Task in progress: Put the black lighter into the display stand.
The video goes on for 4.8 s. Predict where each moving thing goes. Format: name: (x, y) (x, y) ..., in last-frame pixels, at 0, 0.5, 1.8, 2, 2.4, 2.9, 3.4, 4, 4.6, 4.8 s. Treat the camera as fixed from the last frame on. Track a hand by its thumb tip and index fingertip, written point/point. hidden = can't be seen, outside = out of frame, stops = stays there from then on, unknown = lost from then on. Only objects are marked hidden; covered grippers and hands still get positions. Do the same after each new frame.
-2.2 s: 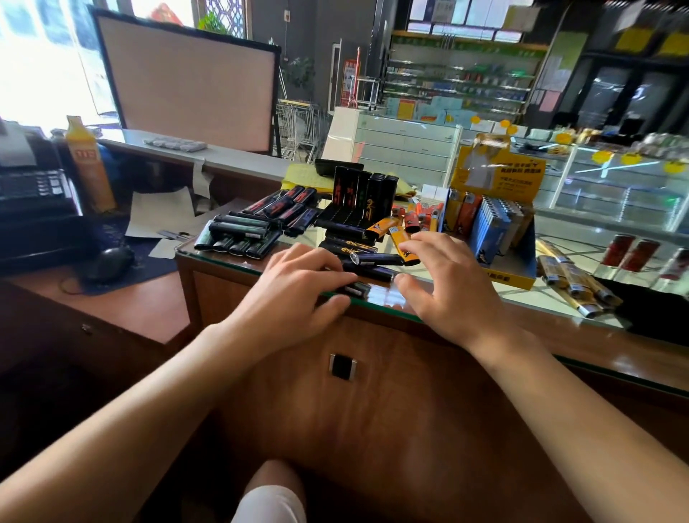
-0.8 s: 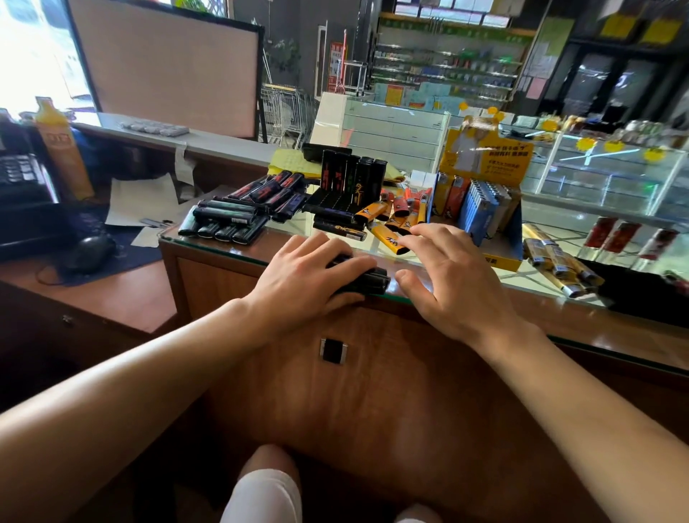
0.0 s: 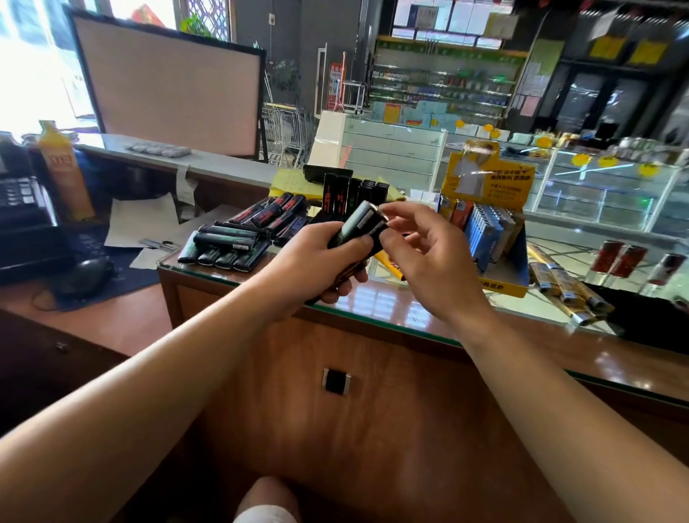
black lighter with blue print: (371, 234) (377, 221) (375, 201) (372, 206) (373, 206) hidden hidden hidden hidden hidden
black lighter with blue print: (364, 228) (338, 211) (336, 171) (335, 173) (335, 174) (368, 184) (356, 181) (387, 186) (384, 196) (378, 204)
black lighter with gold characters: hidden (329, 251) (336, 203) (335, 204) (335, 204) (352, 214) hidden hidden (327, 213) (332, 213)
black lighter with green print: (353, 224) (321, 210) (322, 169) (320, 171) (321, 172) (350, 177) (320, 169) (319, 173) (310, 172) (318, 174)
left hand: (370, 238)/(367, 250) (343, 221)/(342, 228) (344, 178)/(348, 185) (343, 181)/(346, 187) (343, 182)/(345, 190) (362, 186)/(368, 197) (347, 183)/(345, 180) (344, 183)/(341, 186) (331, 185)/(336, 179) (340, 184)/(346, 180)
right hand: (382, 227)/(378, 207) (406, 206)/(405, 200) (385, 189)/(387, 178) (380, 198)/(381, 184) (383, 207)/(381, 178) (372, 170)/(366, 156) (357, 193)/(358, 146) (396, 170)/(402, 159) (395, 182)/(396, 169) (389, 189)/(389, 177)

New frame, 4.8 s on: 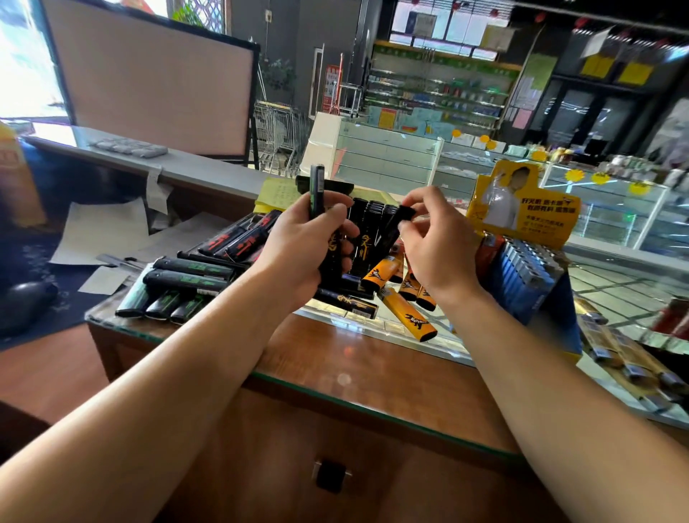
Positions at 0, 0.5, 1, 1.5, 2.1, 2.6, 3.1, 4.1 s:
black lighter with gold characters: (332, 248) (337, 233) (364, 229) (357, 204) (369, 224) (391, 221) (370, 246) (361, 247)
black lighter with green print: (317, 196) (323, 197) (356, 215) (312, 187) (337, 200) (321, 197) (326, 198) (330, 205)
left hand: (344, 210)/(352, 205) (353, 224)/(362, 205) (358, 261)/(376, 249) (345, 207)/(345, 197) (362, 212)/(362, 211) (331, 196)/(328, 219) (322, 219)/(331, 219) (341, 221)/(343, 203)
right hand: (404, 217)/(405, 202) (400, 235)/(388, 201) (371, 213)/(361, 187) (371, 218)/(380, 224) (375, 209)/(379, 185) (403, 205)/(412, 193) (377, 229)/(378, 217) (374, 215)/(365, 197)

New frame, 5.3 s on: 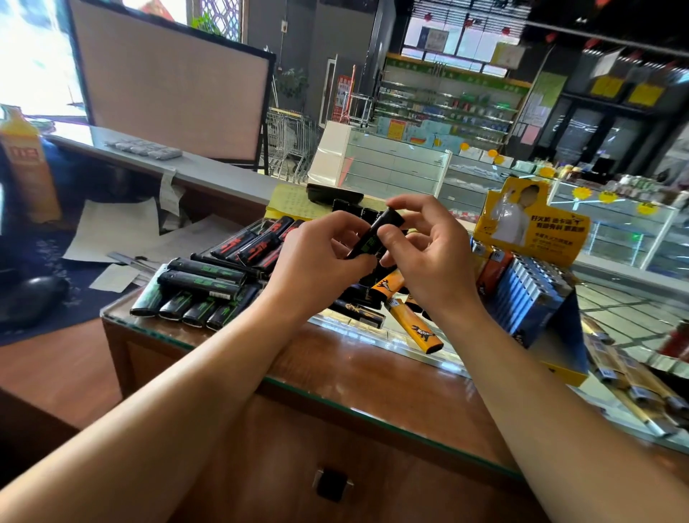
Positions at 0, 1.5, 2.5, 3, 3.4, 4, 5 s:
black lighter with green print: (375, 235) (402, 225) (357, 242) hidden hidden hidden hidden
left hand: (377, 254)/(374, 235) (356, 226)/(359, 206) (341, 260)/(330, 204) (341, 262)/(333, 209) (345, 271)/(352, 239) (358, 315)/(372, 292) (358, 301)/(345, 296)
right hand: (383, 225)/(388, 204) (419, 206)/(425, 193) (370, 228)/(363, 216) (357, 237)/(369, 205) (377, 270)/(380, 230) (394, 316)/(397, 275) (400, 317)/(403, 279)

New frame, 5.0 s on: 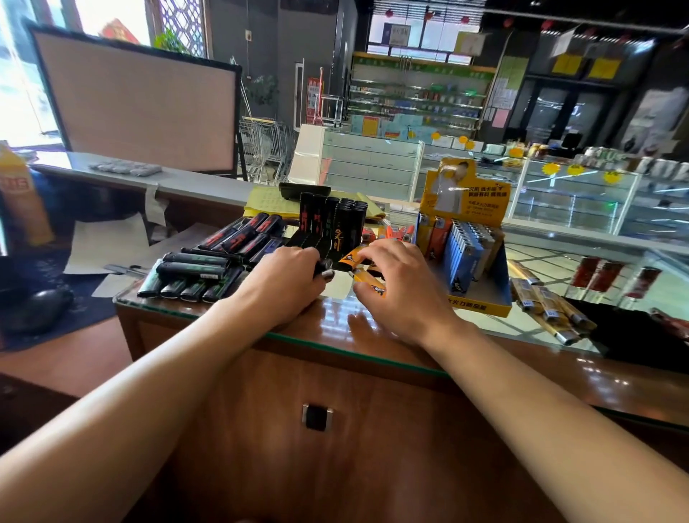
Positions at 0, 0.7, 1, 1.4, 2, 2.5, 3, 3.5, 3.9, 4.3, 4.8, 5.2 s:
black lighter with gold characters: hidden (330, 248) (334, 224) (353, 201) (340, 219) (353, 218) (352, 214) (366, 209) (348, 216) (337, 238) (340, 240) hidden
black lighter with gold characters: hidden (314, 241) (315, 225) (311, 212) (316, 209) (324, 223) (326, 220) (300, 224) (294, 233) (293, 234) (302, 234) (311, 231)
dark navy lighter: (322, 270) (297, 238) (296, 226) (293, 210) (299, 208) (308, 216) (309, 214) (277, 214) (268, 228) (268, 229) (271, 230) (277, 232)
left hand: (324, 270)/(313, 269) (330, 247)/(328, 247) (325, 231)/(330, 230) (324, 221)/(325, 215) (332, 216)/(331, 215) (341, 224)/(342, 226) (347, 239)/(340, 228) (310, 210)/(305, 218) (295, 238)/(285, 230) (295, 240)/(289, 233) (304, 232)/(299, 229) (313, 238)/(310, 234)
right hand: (357, 277)/(358, 248) (346, 238)/(347, 219) (340, 219)/(343, 206) (370, 192)/(368, 181) (339, 222)/(349, 214) (363, 205)/(365, 191) (359, 199)/(367, 186) (378, 194)/(389, 186) (358, 201)/(360, 190) (338, 224)/(337, 212) (344, 237)/(342, 204) (325, 224)/(311, 203)

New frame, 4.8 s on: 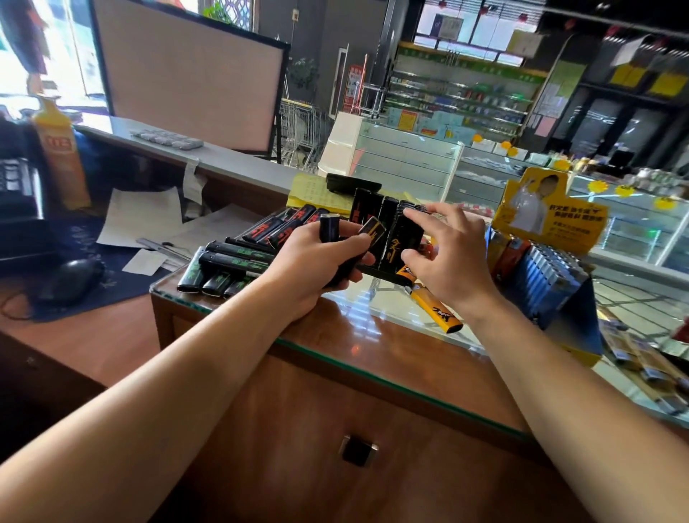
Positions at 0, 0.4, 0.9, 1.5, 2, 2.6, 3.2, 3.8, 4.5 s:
black lighter with gold characters: (364, 239) (376, 238) (369, 241) (401, 236) (411, 226) (404, 248) (396, 251) hidden hidden
dark navy lighter: (329, 231) (339, 234) (333, 224) (359, 245) (350, 236) (350, 230) (359, 233) (366, 237) (385, 256)
left hand: (367, 238)/(361, 233) (377, 247)/(375, 242) (368, 229)/(365, 232) (388, 259)/(383, 253) (375, 245)/(374, 238) (351, 237)/(355, 225) (355, 248)/(359, 229) (369, 247)/(366, 235) (387, 258)/(388, 246)
right hand: (404, 247)/(406, 209) (395, 233)/(382, 206) (379, 255)/(385, 255) (410, 219)/(414, 200) (425, 210)/(443, 203) (412, 229)/(424, 226) (408, 245)/(407, 210) (391, 241)/(389, 233) (394, 233)/(392, 216)

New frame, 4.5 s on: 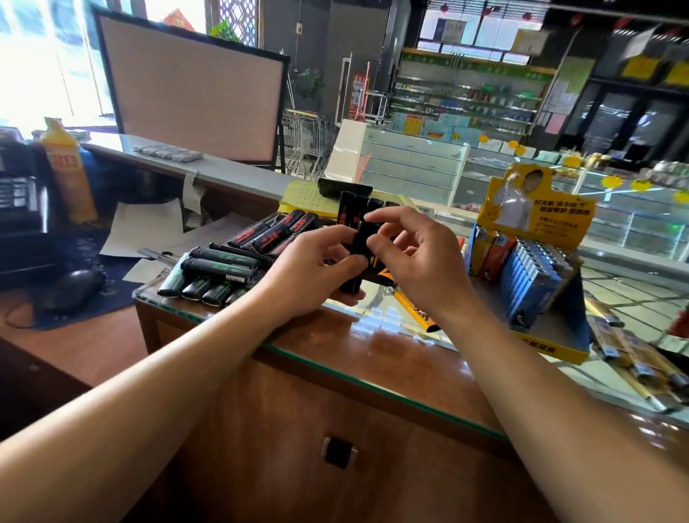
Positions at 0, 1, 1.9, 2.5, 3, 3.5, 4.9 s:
dark navy lighter: (358, 256) (385, 230) (397, 240) (389, 241) hidden hidden hidden
bunch of black and green lighters: (210, 276) (210, 276) (210, 276) (210, 276) (210, 276) (210, 276) (300, 306)
left hand: (364, 258)/(366, 246) (363, 259)/(363, 241) (373, 263)/(367, 211) (369, 263)/(365, 213) (336, 273)/(332, 222) (215, 320)/(207, 256) (314, 324)/(323, 293)
right hand: (369, 232)/(366, 216) (398, 212)/(406, 197) (407, 224)/(409, 213) (399, 239)/(405, 207) (365, 270)/(367, 233) (271, 315)/(281, 264) (332, 311)/(343, 265)

